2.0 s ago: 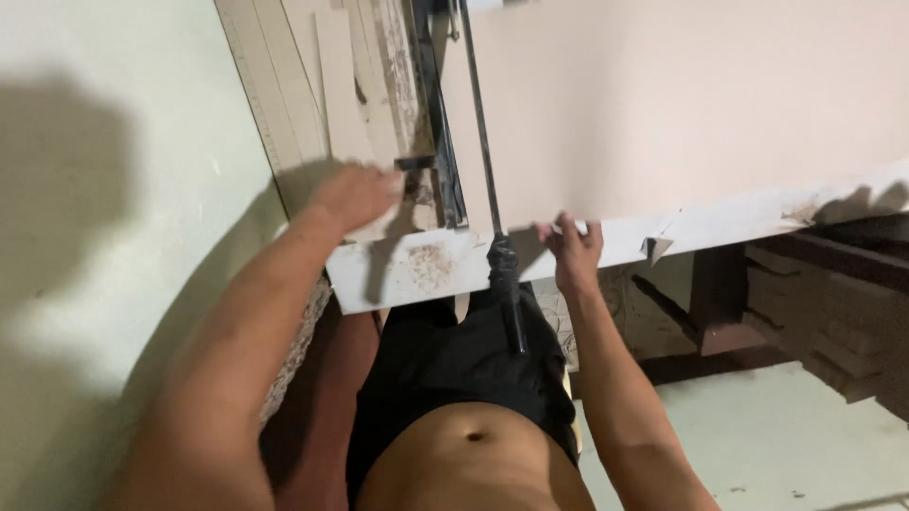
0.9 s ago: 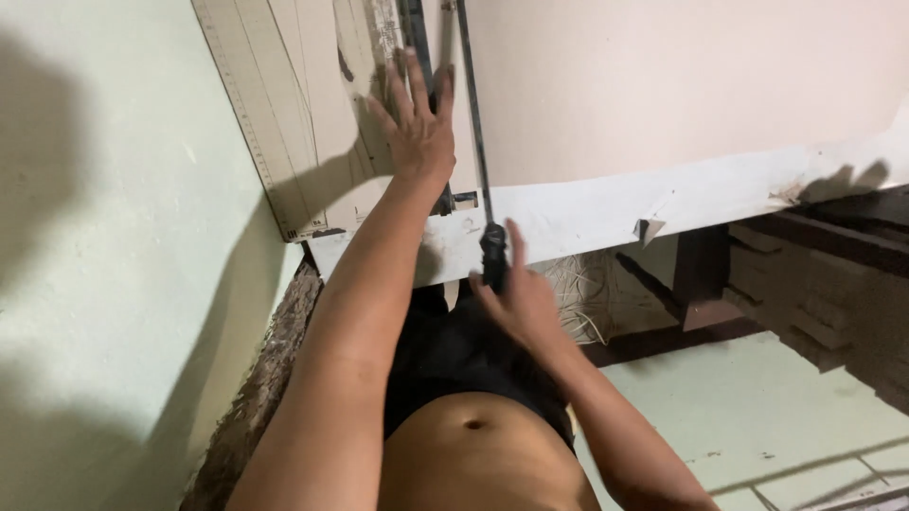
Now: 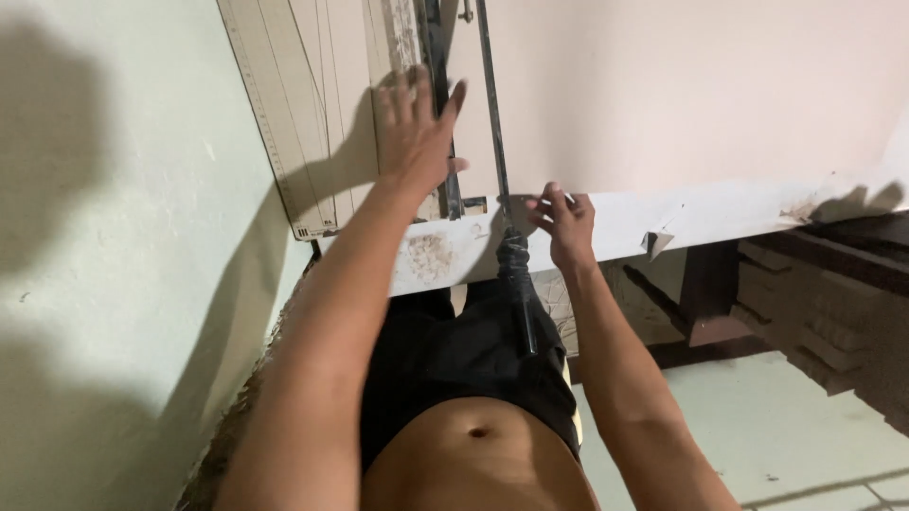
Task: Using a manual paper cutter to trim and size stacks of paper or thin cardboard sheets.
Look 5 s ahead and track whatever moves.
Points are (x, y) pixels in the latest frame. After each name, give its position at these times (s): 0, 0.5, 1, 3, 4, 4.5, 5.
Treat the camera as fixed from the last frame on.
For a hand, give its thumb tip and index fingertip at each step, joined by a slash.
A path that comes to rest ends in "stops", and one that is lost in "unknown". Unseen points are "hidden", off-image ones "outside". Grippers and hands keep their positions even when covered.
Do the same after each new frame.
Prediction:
large beige cardboard sheet: (668, 94) (701, 94) (701, 94) (701, 94) (701, 94) (701, 94) (681, 98)
narrow cardboard strip: hidden hidden hidden (463, 78) (356, 78) (356, 78) hidden
narrow cardboard strip: hidden hidden hidden hidden hidden (471, 68) (350, 59)
left hand: (465, 164)/(459, 81) (444, 159)/(460, 75) (505, 166)/(483, 151) (473, 186)/(465, 199) (448, 163)/(461, 73) (492, 115)/(451, 70) (378, 191)/(394, 183)
right hand: (553, 183)/(544, 194) (476, 273)/(516, 220) (552, 247)/(554, 220) (582, 203)/(576, 205) (499, 268)/(550, 200) (524, 284)/(553, 222) (608, 194)/(603, 208)

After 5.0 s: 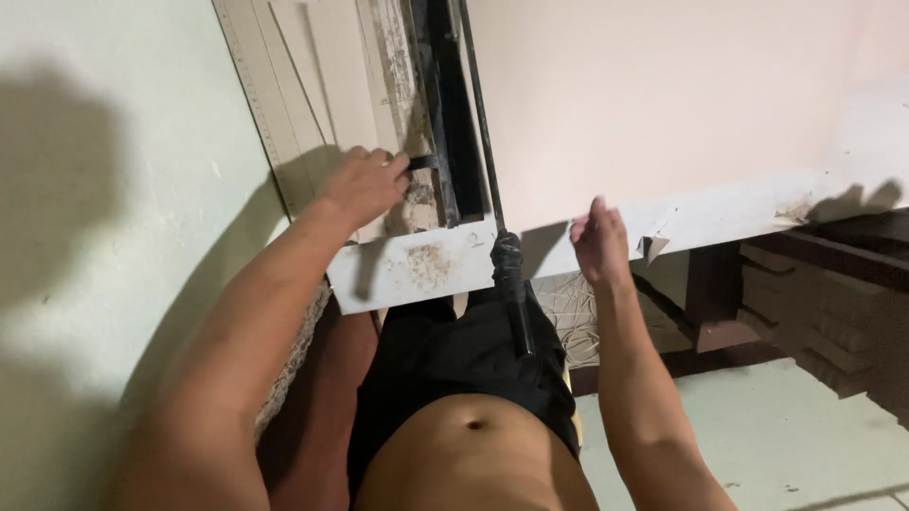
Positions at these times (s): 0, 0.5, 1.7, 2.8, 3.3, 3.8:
paper cutter blade arm with black handle: (507, 257) (507, 257) (507, 257) (491, 235) (513, 260) (513, 260)
large beige cardboard sheet: (653, 102) (617, 108) (647, 93) (637, 102) stops
narrow cardboard strip: (345, 78) (345, 101) hidden hidden hidden hidden
narrow cardboard strip: hidden hidden (376, 87) (351, 91) (351, 91) hidden
narrow cardboard strip: hidden hidden hidden (467, 113) (452, 94) (348, 77)
left hand: (373, 200)/(388, 193) (455, 173)/(446, 85) (417, 210)/(414, 208) (455, 175)/(450, 89) (451, 178)/(451, 182) (387, 188)/(394, 174)
right hand: (595, 197)/(592, 211) (549, 189)/(541, 201) (598, 170)/(586, 187) (495, 264)/(503, 220) (565, 230)/(568, 223) (653, 202)/(653, 221)

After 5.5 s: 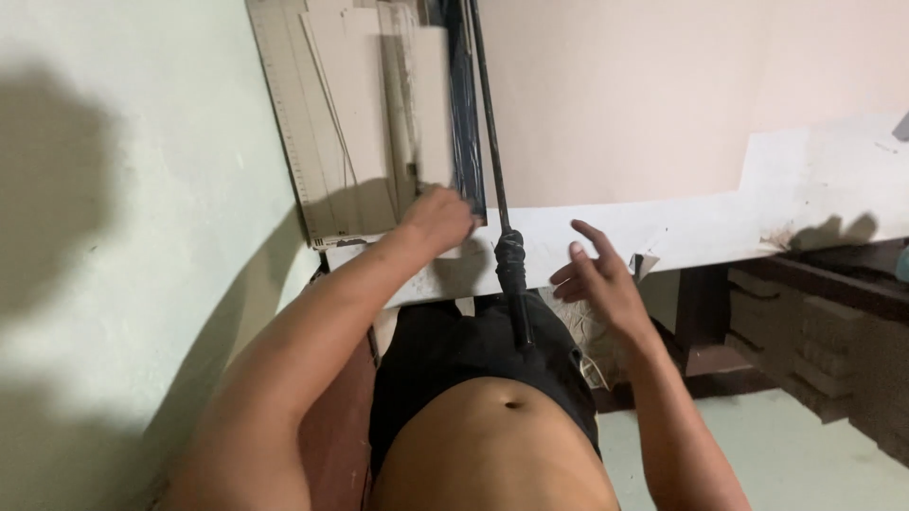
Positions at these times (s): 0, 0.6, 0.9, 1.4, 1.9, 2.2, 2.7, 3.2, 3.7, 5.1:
large beige cardboard sheet: (618, 97) (704, 106) (692, 118) (676, 135) (682, 128) (626, 149) (602, 110) (604, 111) (604, 111) (595, 117)
narrow cardboard strip: (433, 108) (377, 85) (361, 68) (364, 97) (355, 93) (357, 97) (357, 97) (357, 97) (357, 97) hidden
left hand: (452, 221)/(444, 229) (401, 135)/(330, 113) (377, 125)/(336, 106) (383, 182)/(336, 172) (386, 203)/(340, 177) (398, 207)/(371, 168) (466, 174)/(452, 112) (453, 172)/(460, 91) (452, 167)/(468, 93) (463, 183)/(458, 98)
right hand: (574, 246)/(574, 223) (776, 187)/(788, 213) unknown

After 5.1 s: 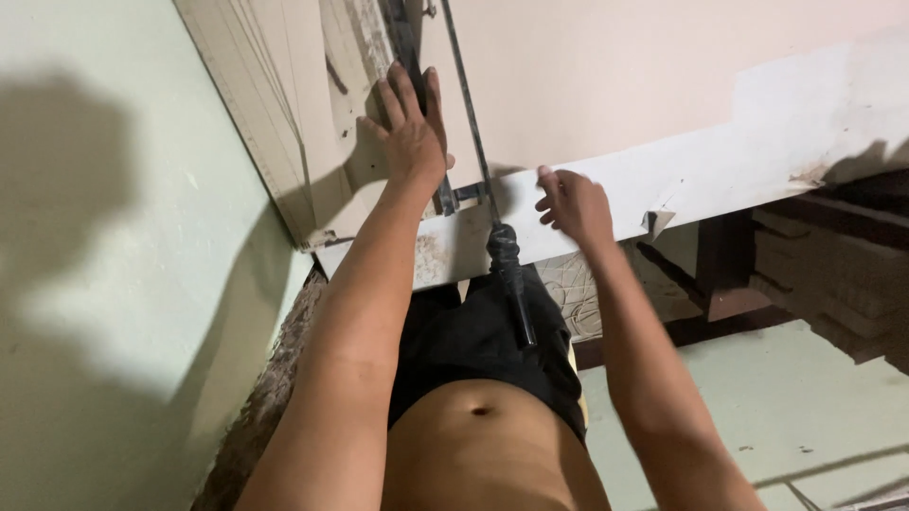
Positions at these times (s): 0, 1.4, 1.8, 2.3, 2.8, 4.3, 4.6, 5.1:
large beige cardboard sheet: (589, 78) (600, 51) (588, 55) (576, 61) (576, 61) (576, 61) (576, 61) (541, 65)
narrow cardboard strip: hidden (341, 67) (318, 81) (318, 81) (318, 81) hidden hidden hidden
narrow cardboard strip: hidden hidden hidden hidden (441, 71) (311, 70) (311, 70) hidden
narrow cardboard strip: hidden hidden hidden hidden hidden (452, 71) (434, 67) (315, 71)
left hand: (448, 166)/(427, 70) (388, 206)/(390, 213) (455, 159)/(429, 72) (445, 159)/(432, 66) (461, 168)/(461, 168) (428, 146)/(444, 63) (452, 184)/(454, 190) (423, 161)/(424, 115)
right hand: (544, 173)/(538, 188) (588, 146)/(586, 160) (543, 157)/(536, 171) (475, 265)/(504, 211) (528, 237)/(534, 211) (477, 264)/(505, 213) (542, 193)/(541, 193) (537, 169)/(536, 173)

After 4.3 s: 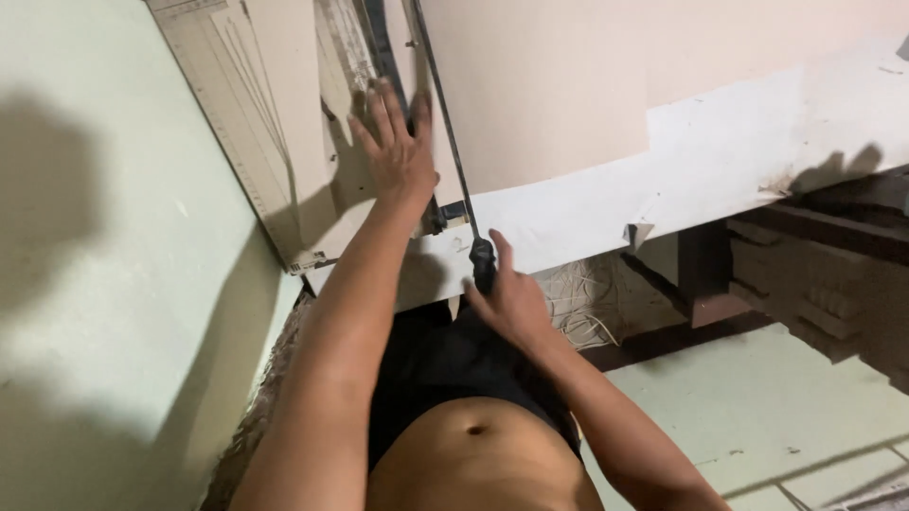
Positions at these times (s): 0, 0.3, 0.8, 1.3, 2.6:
large beige cardboard sheet: (540, 88) (540, 88) (517, 93) (521, 103) (502, 108)
narrow cardboard strip: (433, 99) (416, 98) (303, 108) (303, 108) hidden
left hand: (413, 171)/(426, 93) (437, 206)/(440, 212) (409, 185)/(408, 142) (434, 181)/(412, 91) (406, 182)/(408, 137)
right hand: (464, 283)/(490, 232) (523, 213)/(523, 212) (518, 189)/(518, 193) (474, 265)/(508, 204) (525, 194)/(523, 209)

